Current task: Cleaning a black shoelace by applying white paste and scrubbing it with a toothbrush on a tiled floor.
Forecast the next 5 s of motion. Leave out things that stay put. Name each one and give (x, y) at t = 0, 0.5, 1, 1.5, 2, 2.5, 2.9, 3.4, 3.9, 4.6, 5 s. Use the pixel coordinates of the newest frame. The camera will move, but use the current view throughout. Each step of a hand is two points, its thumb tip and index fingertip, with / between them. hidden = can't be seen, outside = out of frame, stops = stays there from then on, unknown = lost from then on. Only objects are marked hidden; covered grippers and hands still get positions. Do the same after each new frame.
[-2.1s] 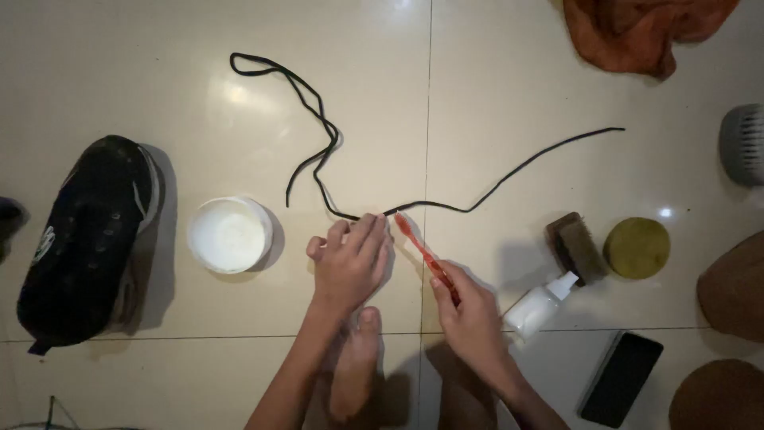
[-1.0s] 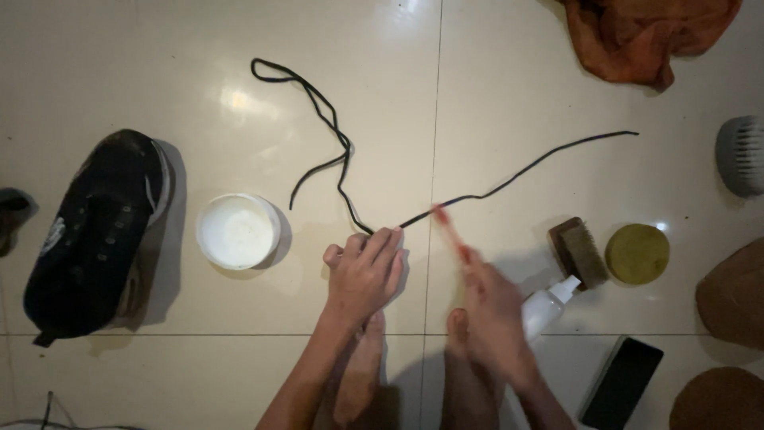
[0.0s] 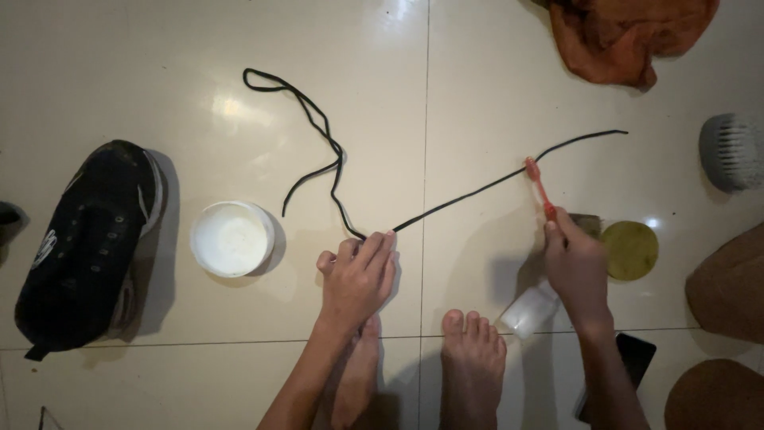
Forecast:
red toothbrush: (546, 202) (604, 182) (653, 166) (435, 257) (459, 248) (485, 233) (489, 225) (479, 226) (464, 238) (466, 192) (467, 219)
black shoelace: (356, 233) (356, 232) (356, 233) (354, 234) (357, 235) (369, 232) (372, 224) (366, 222) stops
round yellow sponge: (629, 250) (660, 256) (687, 268) (669, 265) stops
left hand: (390, 257)/(391, 238) (388, 254)/(389, 232) (387, 252)/(390, 233) (384, 254)/(389, 233) (388, 253)/(392, 232) (404, 258)/(409, 234) (414, 251)/(417, 231) (413, 247)/(415, 224) stops
right hand: (545, 227)/(550, 211) (603, 206)/(592, 196) (645, 199)/(634, 201) (445, 283)/(439, 266) (438, 309)/(455, 257) (488, 250)/(486, 254) (500, 252)/(499, 240) (489, 249)/(486, 241) (472, 257)/(472, 259) (476, 204)/(473, 202) (478, 239)/(478, 233)

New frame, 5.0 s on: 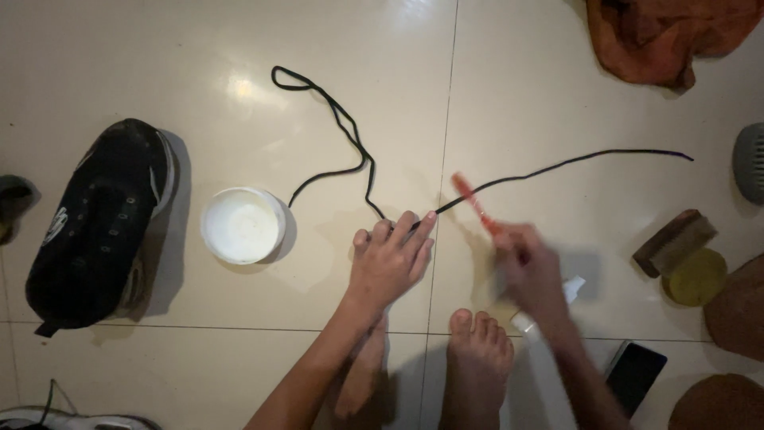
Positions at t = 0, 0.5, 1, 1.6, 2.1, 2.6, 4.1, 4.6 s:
red toothbrush: (485, 217) (478, 238) (480, 237) (506, 225) (514, 224) (501, 222) (507, 227) (541, 210)
right hand: (495, 238)/(495, 232) (483, 260)/(482, 252) (483, 252)/(486, 239) (512, 243)/(512, 236) (523, 244)/(520, 233) (514, 245)/(510, 241) (514, 248)/(513, 241) (546, 228)/(548, 224)

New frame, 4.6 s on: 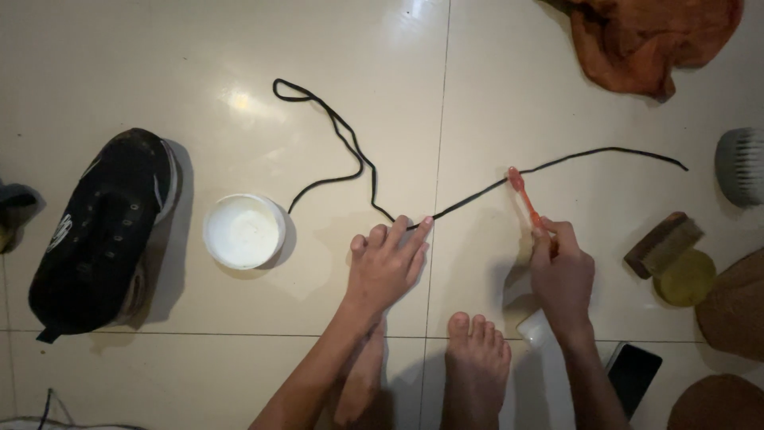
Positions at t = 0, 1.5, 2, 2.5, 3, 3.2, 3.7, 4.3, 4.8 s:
red toothbrush: (532, 214) (489, 239) (475, 251) (478, 253) (483, 251) (524, 233) (511, 233) (482, 250) (479, 244)
right hand: (538, 231)/(540, 228) (497, 263)/(498, 261) (488, 268)/(482, 274) (485, 269)/(484, 262) (492, 269)/(490, 259) (532, 251)/(532, 244) (523, 248)/(521, 253) (482, 264)/(488, 269) (490, 261)/(485, 255)

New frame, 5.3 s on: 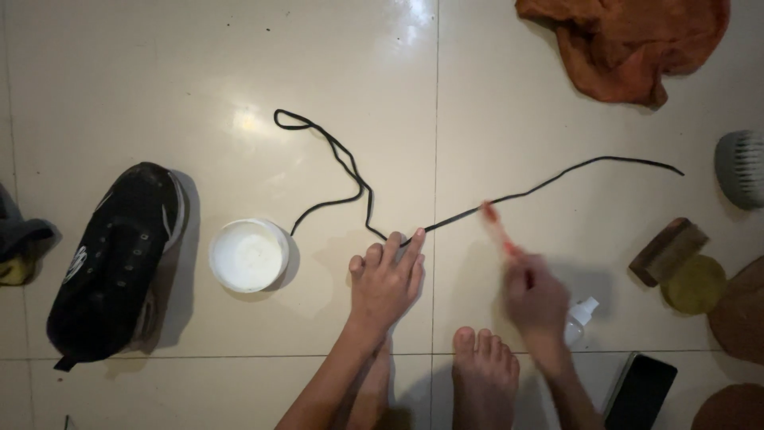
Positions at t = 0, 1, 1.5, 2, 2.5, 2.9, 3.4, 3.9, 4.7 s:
red toothbrush: (507, 244) (510, 234) (477, 248) (466, 258) (478, 253) (471, 259) stops
right hand: (513, 261)/(513, 260) (515, 246)/(517, 246) (482, 265)/(483, 260) (473, 273)/(475, 268) (488, 272)/(484, 272) (485, 278)/(479, 269) (486, 277)/(482, 268) (481, 278)/(479, 269) (474, 279)/(473, 270)

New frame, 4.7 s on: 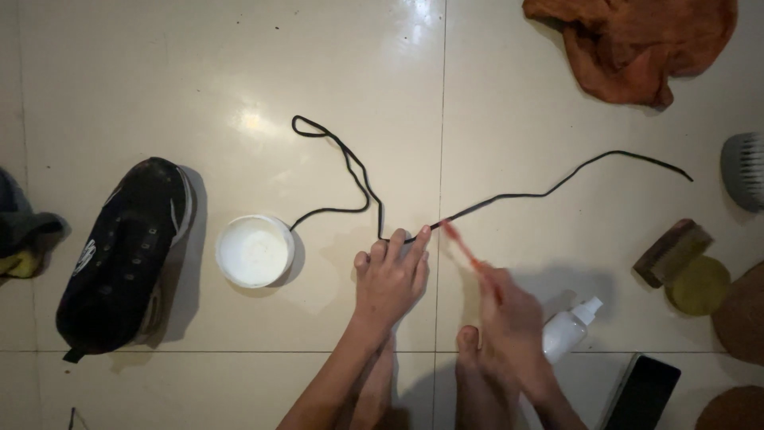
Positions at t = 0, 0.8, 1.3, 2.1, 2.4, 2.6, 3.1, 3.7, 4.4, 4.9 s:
red toothbrush: (474, 260) (495, 245) (503, 254) (468, 268) (498, 251) (470, 261) (482, 254) (498, 248) (529, 234) (373, 256)
black shoelace: (384, 239) (392, 238) (384, 237) (403, 237) (409, 234) (410, 235) (404, 237) (404, 238) (388, 239) (332, 234)
left hand: (424, 258)/(429, 233) (424, 256)/(429, 232) (423, 254)/(425, 229) (423, 255)/(428, 229) (424, 254)/(428, 228) (426, 255)/(428, 229) (427, 258)/(431, 234) (427, 257)/(431, 232) (421, 253)/(425, 227) (356, 299)/(361, 272)
right hand: (478, 278)/(477, 270) (506, 266)/(497, 251) (520, 287)/(508, 263) (480, 283)/(478, 308) (511, 269)/(504, 294) (482, 277)/(480, 301) (491, 275)/(490, 292) (506, 270)/(498, 287) (541, 253)/(536, 273) (396, 267)/(379, 251)

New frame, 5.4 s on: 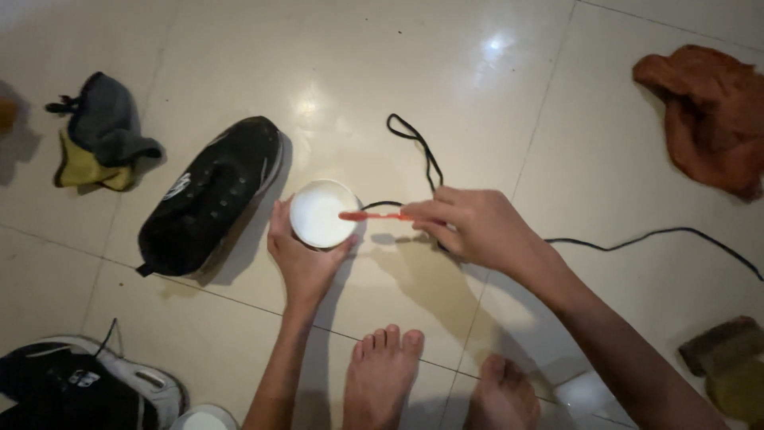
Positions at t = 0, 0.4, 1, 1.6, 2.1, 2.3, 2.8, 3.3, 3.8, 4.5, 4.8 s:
red toothbrush: (400, 216) (447, 234) (505, 278) (503, 272) (531, 262) (533, 265) (566, 264) (563, 287) (580, 285) (553, 345) (565, 366)
white tub of paste: (323, 215) (380, 240) (459, 288) (472, 307) (475, 302) (472, 312) (481, 307) (480, 274) (495, 276) (493, 271) (506, 281)
left hand: (358, 243)/(291, 201) (386, 292)/(338, 194) (441, 344)/(463, 225) (447, 361)/(476, 236) (452, 359)/(474, 235) (448, 371)/(476, 243) (463, 365)/(487, 243) (484, 333)/(485, 265) (500, 340)/(495, 270) (510, 297)/(516, 316) (507, 289)/(533, 337)
right hand: (416, 227)/(405, 213) (462, 244)/(450, 230) (538, 279)/(514, 271) (537, 266)/(509, 264) (573, 258)/(546, 256) (591, 255)/(547, 258) (618, 259)/(585, 260) (588, 305)/(583, 299) (601, 304)/(598, 292) (574, 375)/(557, 349) (599, 406)/(567, 375)

